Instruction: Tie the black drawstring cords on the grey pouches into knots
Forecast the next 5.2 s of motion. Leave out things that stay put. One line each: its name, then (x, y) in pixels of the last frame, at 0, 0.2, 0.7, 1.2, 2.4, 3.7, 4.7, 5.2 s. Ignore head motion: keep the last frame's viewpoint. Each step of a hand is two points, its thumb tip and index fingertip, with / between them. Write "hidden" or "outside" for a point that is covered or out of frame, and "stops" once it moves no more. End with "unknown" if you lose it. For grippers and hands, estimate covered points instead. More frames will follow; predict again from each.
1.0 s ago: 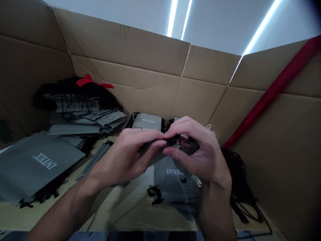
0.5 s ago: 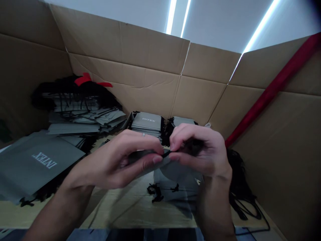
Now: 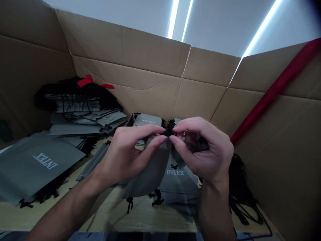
grey drawstring pouch: (148, 173) (148, 172) (149, 170) (148, 175) (146, 177) (150, 172) (141, 177) (144, 179)
grey drawstring pouch: (180, 153) (183, 147) (179, 167) (180, 170) (182, 154) (183, 148) (176, 165) (178, 165)
left hand: (164, 140)/(167, 136) (164, 140)/(167, 135) (167, 140)/(170, 133) (165, 141)/(168, 138) (162, 148)/(165, 149) (160, 142)/(164, 142) (172, 142)/(167, 135) (168, 143)/(167, 139)
right hand: (172, 138)/(175, 135) (174, 139)/(171, 139) (170, 134)/(171, 134) (167, 137)/(176, 136) (171, 146)/(170, 144) (172, 141)/(170, 140) (171, 141)/(172, 137) (172, 139)/(172, 141)

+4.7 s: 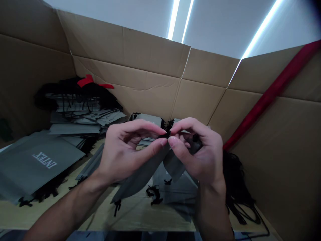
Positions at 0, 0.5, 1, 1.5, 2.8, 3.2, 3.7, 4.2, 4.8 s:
grey drawstring pouch: (140, 175) (143, 178) (140, 178) (148, 163) (134, 189) (148, 172) (141, 183) (139, 192) (155, 181)
grey drawstring pouch: (175, 164) (176, 164) (176, 166) (178, 167) (177, 173) (180, 173) (183, 172) (178, 167) (176, 166)
left hand: (171, 142)/(166, 134) (167, 143)/(166, 138) (170, 147)/(171, 134) (168, 143)/(166, 147) (166, 150)/(164, 160) (169, 158)/(168, 171) (165, 146)/(156, 161) (165, 144)/(162, 153) (163, 143)/(162, 151)
right hand: (170, 141)/(171, 137) (171, 139)/(171, 141) (172, 135)/(171, 136) (172, 139)/(174, 132) (160, 159)/(165, 143) (165, 158)/(172, 148) (169, 148)/(171, 134) (166, 135)/(167, 136) (162, 136)/(165, 141)

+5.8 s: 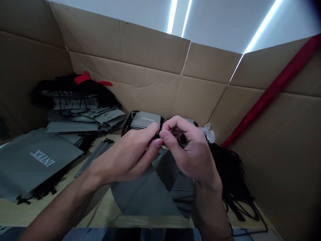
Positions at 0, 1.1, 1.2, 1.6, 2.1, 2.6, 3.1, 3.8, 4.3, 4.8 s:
grey drawstring pouch: (145, 191) (153, 181) (152, 183) (157, 193) (161, 195) (156, 174) (147, 186) (155, 176) (149, 170) (139, 194)
grey drawstring pouch: (170, 169) (173, 163) (174, 166) (187, 160) (184, 165) (182, 151) (177, 160) (178, 151) (176, 157) (182, 170)
left hand: (161, 141)/(154, 149) (156, 140)/(159, 147) (155, 142)/(158, 151) (163, 139)/(154, 153) (164, 148)/(160, 163) (155, 134)/(158, 145) (165, 138)/(167, 134) (157, 128)/(159, 125) (156, 131)/(159, 131) (156, 136)/(162, 142)
right hand: (158, 133)/(163, 138) (159, 131)/(163, 139) (160, 132)/(164, 139) (162, 139)/(170, 125) (163, 151)/(167, 140) (182, 118)/(171, 123) (203, 115)/(175, 105) (157, 135)/(163, 128) (161, 133)/(164, 128) (157, 139)/(160, 133)

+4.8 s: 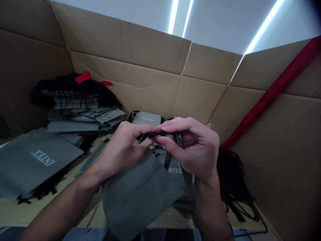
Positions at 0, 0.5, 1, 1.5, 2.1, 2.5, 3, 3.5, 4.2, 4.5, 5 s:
grey drawstring pouch: (140, 194) (141, 186) (141, 197) (143, 191) (146, 182) (147, 182) (146, 181) (146, 181) (147, 155) (144, 148) (142, 160)
grey drawstring pouch: (183, 171) (179, 155) (181, 158) (183, 156) (175, 149) (173, 146) (171, 142) (170, 142) (196, 166) (187, 167) (174, 156)
left hand: (157, 136)/(163, 143) (160, 132)/(160, 131) (163, 129)/(160, 129) (161, 128)/(161, 126) (162, 124)/(161, 124) (164, 124)/(160, 124) (163, 123)/(159, 123) (162, 124)/(154, 118) (155, 115)/(147, 113) (153, 114)/(145, 111) (163, 130)/(161, 133)
right hand: (158, 139)/(162, 133) (165, 128)/(171, 122) (168, 133)/(167, 133) (170, 131)/(167, 132) (168, 124)/(163, 126) (167, 123)/(166, 126) (170, 122)/(166, 125) (169, 122)/(166, 125) (171, 133)/(174, 129) (155, 139)/(161, 131) (161, 129)/(160, 129)

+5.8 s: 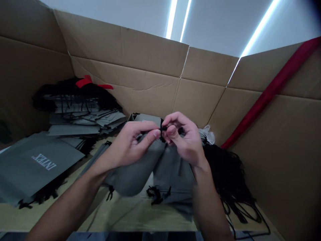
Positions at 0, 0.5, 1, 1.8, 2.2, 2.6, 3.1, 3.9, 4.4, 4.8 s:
grey drawstring pouch: (136, 171) (141, 145) (138, 159) (139, 160) (140, 159) (139, 160) (140, 160) (140, 154) (138, 127) (157, 140)
grey drawstring pouch: (176, 167) (182, 165) (187, 163) (173, 152) (172, 150) (168, 150) (168, 150) (168, 154) (178, 162) (186, 167)
left hand: (161, 131)/(160, 143) (134, 103)/(135, 106) (151, 121)/(157, 122) (151, 123)/(158, 123) (151, 123)/(158, 122) (150, 122)/(159, 122) (151, 123)/(159, 122) (143, 114)/(148, 113) (125, 101)/(124, 105) (167, 145)/(166, 132)
right hand: (165, 127)/(165, 126) (147, 178)/(142, 141) (182, 119)/(179, 134) (167, 124)/(172, 124) (167, 126)/(173, 126) (157, 129)/(169, 131) (158, 126)/(168, 130) (161, 128)/(170, 129) (152, 141)/(144, 139) (165, 136)/(165, 135)

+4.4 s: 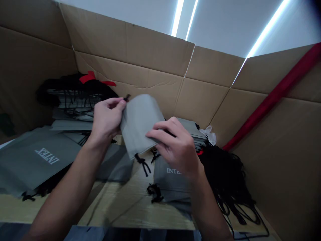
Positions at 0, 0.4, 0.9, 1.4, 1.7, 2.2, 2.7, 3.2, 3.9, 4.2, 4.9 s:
grey drawstring pouch: (141, 125) (160, 139) (160, 149) (158, 151) (154, 167) (151, 172) (153, 169) (148, 177) (149, 177) (153, 164) (143, 179)
grey drawstring pouch: (182, 161) (189, 167) (191, 171) (185, 151) (189, 148) (187, 148) (183, 147) (178, 164) (179, 167) (184, 147) (179, 169)
left hand: (128, 98)/(127, 103) (172, 145)/(170, 131) (163, 132)/(167, 132) (167, 140)/(161, 153) (167, 138)/(168, 141) (164, 141)/(167, 139) (161, 145)/(164, 145) (160, 143)/(161, 142) (161, 145)/(164, 145) (162, 145)/(167, 145) (163, 146)/(164, 151)
right hand: (156, 140)/(148, 137) (169, 135)/(169, 134) (161, 140)/(174, 138) (173, 136)/(171, 134) (174, 135)/(172, 135) (174, 140)/(171, 140) (170, 141)/(168, 143) (170, 142)/(169, 140) (173, 145)/(172, 143) (172, 143)/(171, 141) (171, 139)/(174, 137)

